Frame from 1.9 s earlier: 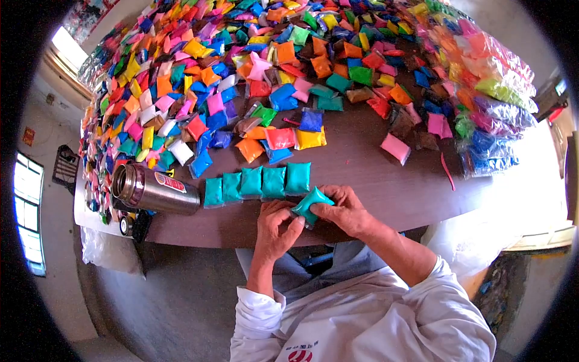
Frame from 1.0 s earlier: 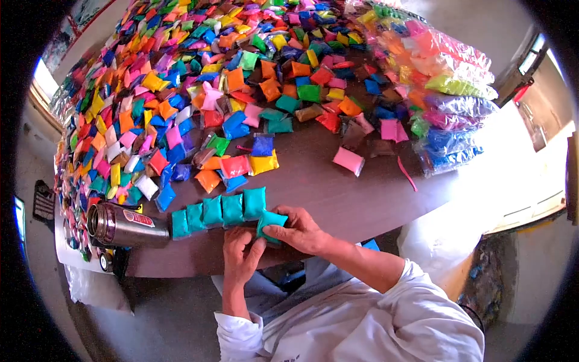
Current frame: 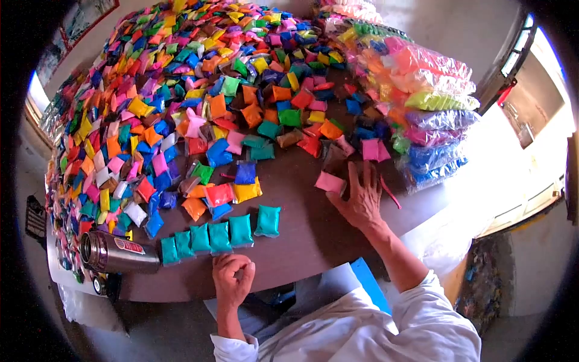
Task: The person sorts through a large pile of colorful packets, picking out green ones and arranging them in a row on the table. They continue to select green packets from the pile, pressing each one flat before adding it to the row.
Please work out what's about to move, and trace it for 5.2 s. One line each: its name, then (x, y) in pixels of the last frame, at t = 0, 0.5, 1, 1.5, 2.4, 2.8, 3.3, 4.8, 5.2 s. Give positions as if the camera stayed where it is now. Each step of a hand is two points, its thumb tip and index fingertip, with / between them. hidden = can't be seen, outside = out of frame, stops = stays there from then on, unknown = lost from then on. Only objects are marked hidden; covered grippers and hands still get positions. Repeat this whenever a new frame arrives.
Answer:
teal green packet: (254, 141) (254, 141) (254, 141) (254, 141) (258, 230) (248, 252) (252, 256) (249, 253) (247, 253)
light pink packet: (330, 183) (326, 162) (330, 137) stops
bright pink packet: (370, 149) (364, 131) (359, 110) stops
right hand: (333, 194)/(354, 162) (329, 168)/(345, 143) (336, 125)/(339, 116) (265, 156)/(267, 146) (263, 220)/(262, 214) (251, 250)/(244, 237) (246, 262)/(245, 260) (248, 257)/(245, 254) (244, 262)/(243, 256)

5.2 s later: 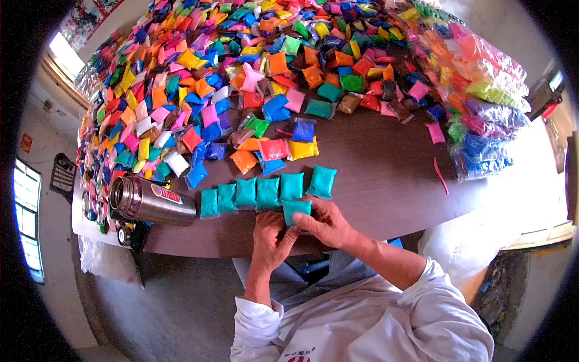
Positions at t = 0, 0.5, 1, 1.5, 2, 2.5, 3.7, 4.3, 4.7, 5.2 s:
teal green packet: (297, 213) (343, 192) (338, 179) stops
teal green packet: (319, 109) (319, 109) (319, 109) (319, 109) (319, 109) (316, 105) (293, 211) (295, 211) stops
right hand: (294, 221)/(293, 215) (343, 194)/(343, 190) (339, 179)/(345, 161) (324, 179)/(326, 162) (327, 141)/(328, 135) (327, 110)/(330, 101) (292, 212)/(291, 210) (292, 215)/(288, 210) (293, 211)/(289, 209) (303, 208)/(296, 211)

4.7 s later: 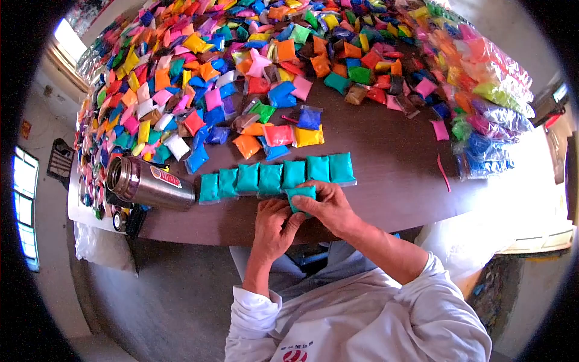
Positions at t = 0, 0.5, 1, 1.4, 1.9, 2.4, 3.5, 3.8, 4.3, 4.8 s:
teal green packet: (301, 198) (302, 200) (300, 197) (305, 206) (306, 206) (303, 195) (372, 162) (363, 164) stops
teal green packet: (337, 82) (337, 82) (337, 82) (337, 82) (337, 82) (337, 82) (337, 82) (337, 82) (335, 80) (338, 100)
left hand: (306, 214)/(298, 210) (305, 214)/(297, 212) (302, 214)/(295, 214) (298, 211)/(294, 212) (289, 210)/(293, 211) (296, 210)/(294, 216) (305, 216)/(297, 219) stops
right hand: (297, 198)/(293, 196) (307, 196)/(299, 199) (305, 203)/(300, 206) (316, 205)/(307, 204) (308, 217)/(300, 200) (304, 206)/(300, 199) (373, 159)/(378, 161) (364, 164)/(373, 157) (339, 89)/(340, 78) (351, 98)/(345, 95)

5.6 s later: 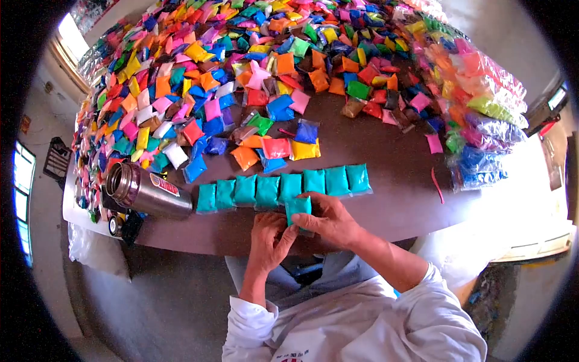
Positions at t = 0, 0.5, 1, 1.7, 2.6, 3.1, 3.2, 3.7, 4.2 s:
teal green packet: (299, 212) (300, 212) (306, 211) (308, 213) (381, 185) (379, 177) stops
right hand: (295, 217)/(294, 207) (294, 213)/(292, 204) (299, 216)/(298, 210) (306, 210)/(303, 210) (384, 182)/(383, 182) (378, 176)/(382, 163) (381, 174)/(385, 157) (358, 139)/(360, 125) (300, 70)/(298, 58)

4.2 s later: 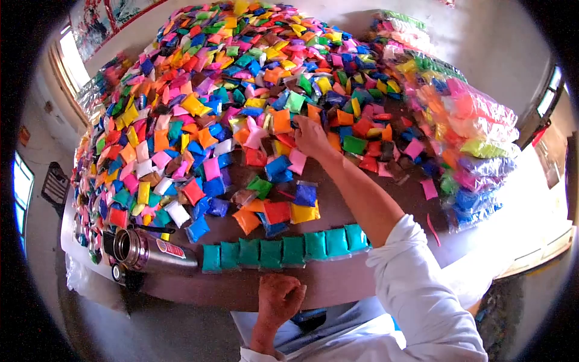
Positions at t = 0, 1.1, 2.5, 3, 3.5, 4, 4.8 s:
teal green packet: hidden (321, 189) (309, 278) (311, 281) (318, 281) stops
right hand: (297, 129)/(294, 116) (330, 197)/(319, 179) (309, 289)/(305, 283) (313, 282)/(309, 283) (316, 280)/(311, 273) (312, 290)/(306, 282) (312, 294)/(305, 282)

